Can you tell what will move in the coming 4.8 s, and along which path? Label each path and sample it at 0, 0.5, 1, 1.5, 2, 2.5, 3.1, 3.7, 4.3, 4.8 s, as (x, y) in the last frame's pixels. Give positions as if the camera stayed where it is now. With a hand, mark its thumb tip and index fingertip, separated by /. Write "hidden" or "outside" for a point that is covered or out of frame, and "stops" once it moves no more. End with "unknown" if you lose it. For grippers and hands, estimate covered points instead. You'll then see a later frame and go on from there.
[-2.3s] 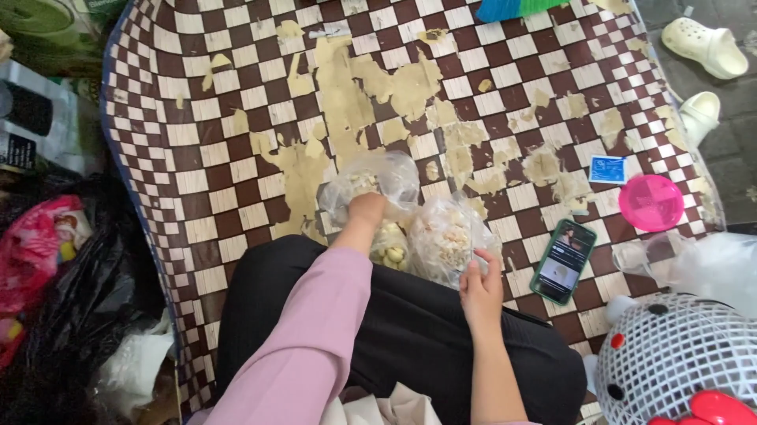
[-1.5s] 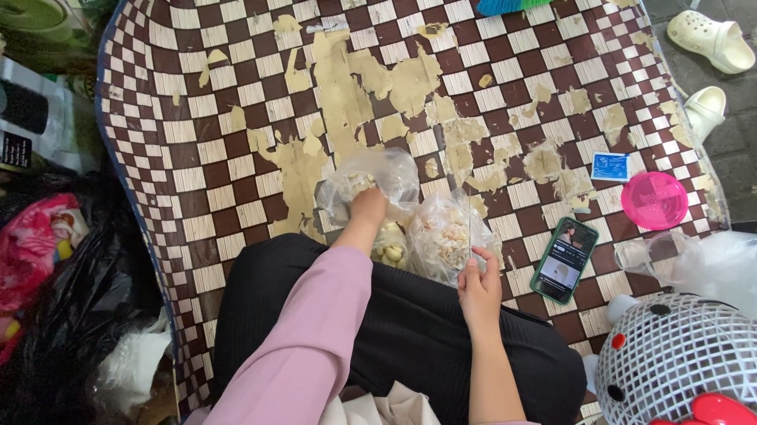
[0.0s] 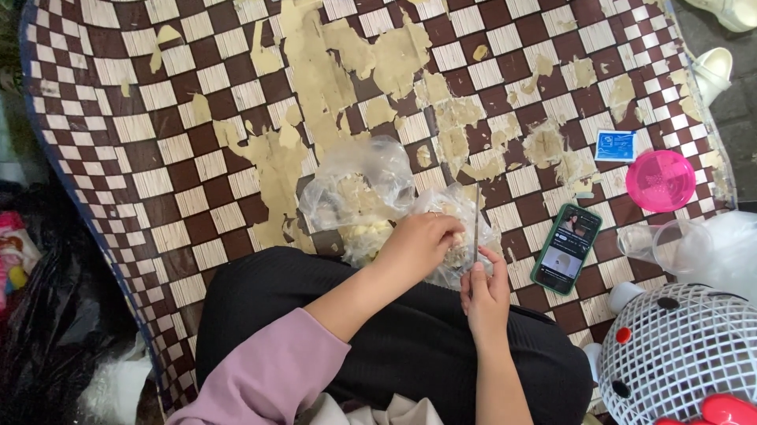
garlic clove: (458, 235) (458, 235) (464, 248) (463, 248) (467, 251) (471, 254) (474, 253) stops
left hand: (454, 238)/(458, 234) (449, 239)/(453, 234) (462, 255)/(464, 247) (455, 248)/(459, 250) (456, 252)/(458, 256) (468, 257)/(467, 255) (465, 252)/(465, 256) (480, 255)/(477, 254) stops

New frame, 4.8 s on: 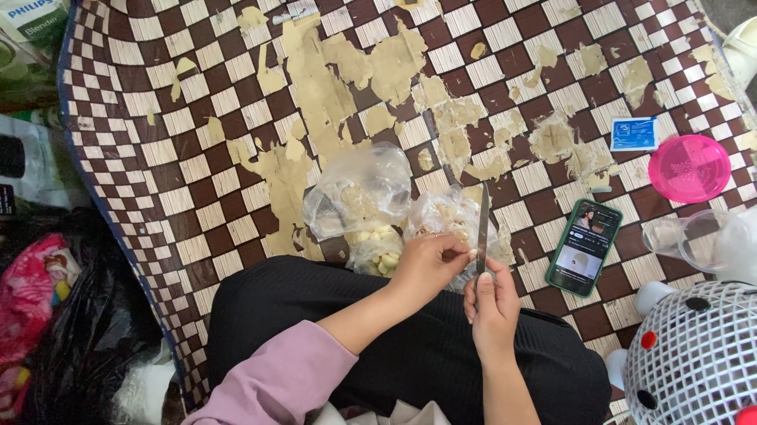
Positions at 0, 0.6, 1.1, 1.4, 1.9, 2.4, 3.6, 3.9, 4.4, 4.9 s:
garlic clove: (472, 253) (472, 253) (478, 252) (476, 250) (461, 239) (459, 230) (458, 232) (467, 241) stops
left hand: (469, 255)/(467, 259) (473, 258)/(470, 261) (471, 254)/(475, 251) (476, 255)/(475, 249) (460, 239)/(466, 238) (454, 229)/(457, 222) (457, 235)/(455, 233) (464, 243)/(463, 238) (466, 248)/(461, 244) (467, 249)/(467, 244)
right hand: (484, 276)/(477, 261) (486, 274)/(481, 264) (497, 268)/(485, 268) (494, 268)/(482, 262) (494, 268)/(485, 263) (482, 265)/(472, 254) (478, 267)/(477, 255) (480, 271)/(482, 243) (481, 271)/(480, 247) (483, 269)/(475, 250)

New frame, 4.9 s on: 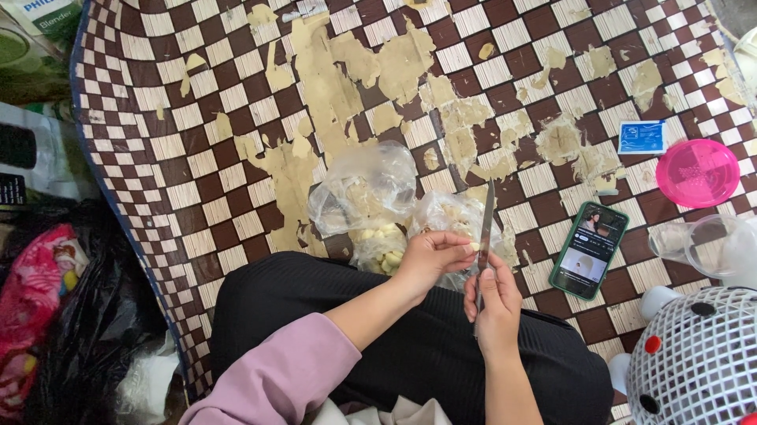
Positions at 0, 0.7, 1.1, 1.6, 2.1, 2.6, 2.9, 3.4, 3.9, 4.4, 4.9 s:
garlic clove: (474, 246) (475, 252) (476, 252) (477, 250) (470, 241) (464, 234) (471, 244) stops
left hand: (471, 249)/(471, 245) (470, 254)/(470, 250) (471, 253)/(474, 248) (476, 255)/(477, 247) (466, 242)/(471, 241) (459, 235)/(465, 233) (467, 241)/(473, 243) stops
right hand: (487, 270)/(479, 251) (486, 271)/(480, 263) (490, 271)/(486, 266) (491, 270)/(486, 266) (496, 267)/(491, 266) (481, 267)/(478, 261) (486, 269)/(488, 246) (483, 273)/(481, 251) stops

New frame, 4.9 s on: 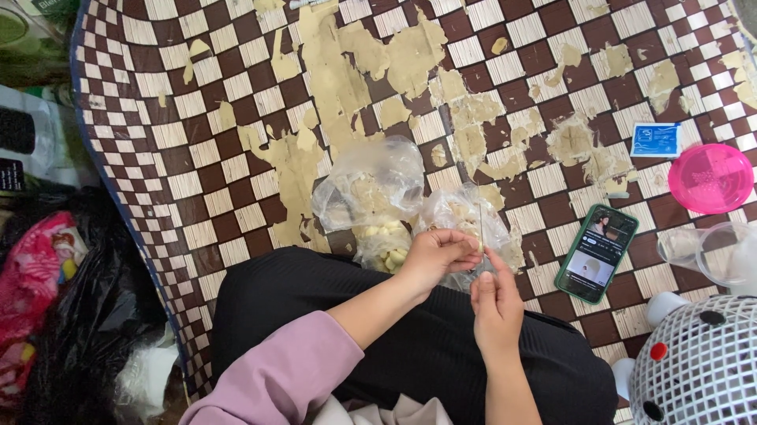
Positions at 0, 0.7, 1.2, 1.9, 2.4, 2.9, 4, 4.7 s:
garlic clove: (479, 248) (480, 247) (481, 245) (482, 247) (481, 245) (479, 246) (470, 235) (479, 247)
left hand: (475, 243)/(478, 246) (475, 242)/(479, 238) (479, 247)/(480, 240) (478, 248)/(481, 244) (479, 246)/(480, 242) (475, 243)/(478, 241) (466, 232)/(477, 229) (481, 251)/(484, 244)
right hand: (485, 274)/(487, 249) (499, 273)/(487, 268) (495, 274)/(487, 258) (505, 271)/(487, 269) (493, 274)/(489, 258) (494, 273)/(490, 252) (492, 269)/(489, 255) (483, 275)/(492, 244)

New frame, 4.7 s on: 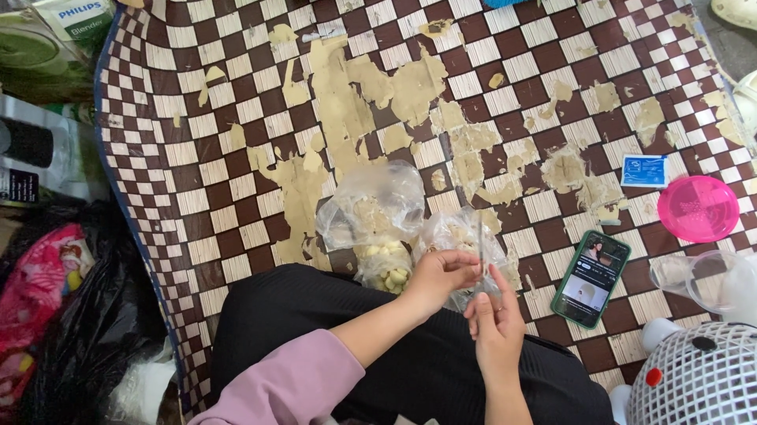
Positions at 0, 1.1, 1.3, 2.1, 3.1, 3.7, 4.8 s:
kitchen knife: (483, 280) (489, 281) (485, 282) (483, 280) (498, 281) (479, 285) (483, 293)
left hand: (479, 272)/(482, 265) (481, 273)/(482, 267) (482, 275)/(481, 269) (475, 274)/(480, 271) (473, 264)/(479, 256) (418, 242)/(425, 231) (387, 265)/(386, 269)
right hand: (481, 295)/(490, 266) (491, 298)/(491, 273) (485, 299)/(488, 271) (485, 300)/(487, 273) (500, 295)/(494, 272) (482, 290)/(482, 283) (489, 297)/(487, 279)

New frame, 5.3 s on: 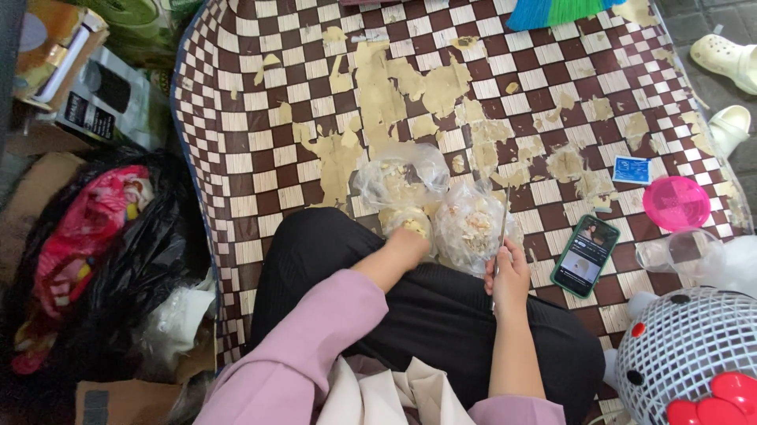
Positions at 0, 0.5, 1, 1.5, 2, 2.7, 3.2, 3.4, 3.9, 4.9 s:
kitchen knife: (500, 248) (503, 248) (501, 247) (500, 246) (499, 241) (494, 236) (493, 236) (492, 236) (494, 238) (489, 224)
garlic clove: hidden hidden hidden hidden hidden hidden hidden hidden (467, 201) (483, 219)
left hand: (420, 250)/(420, 252) (425, 262)/(425, 268) (420, 246)/(416, 248) (411, 228)/(409, 222) (411, 224)/(422, 208) (387, 174)/(395, 172) (390, 170)/(393, 168) (401, 161)/(402, 167) (461, 200)/(464, 196) (482, 222)/(481, 218)
right hand: (505, 248)/(501, 238) (507, 251)/(503, 241) (505, 250)/(503, 239) (504, 248)/(505, 237) (499, 243)/(501, 234) (495, 239)/(497, 232) (495, 238)/(496, 231) (494, 238)/(494, 231) (497, 240)/(497, 229) (490, 239)/(491, 226)

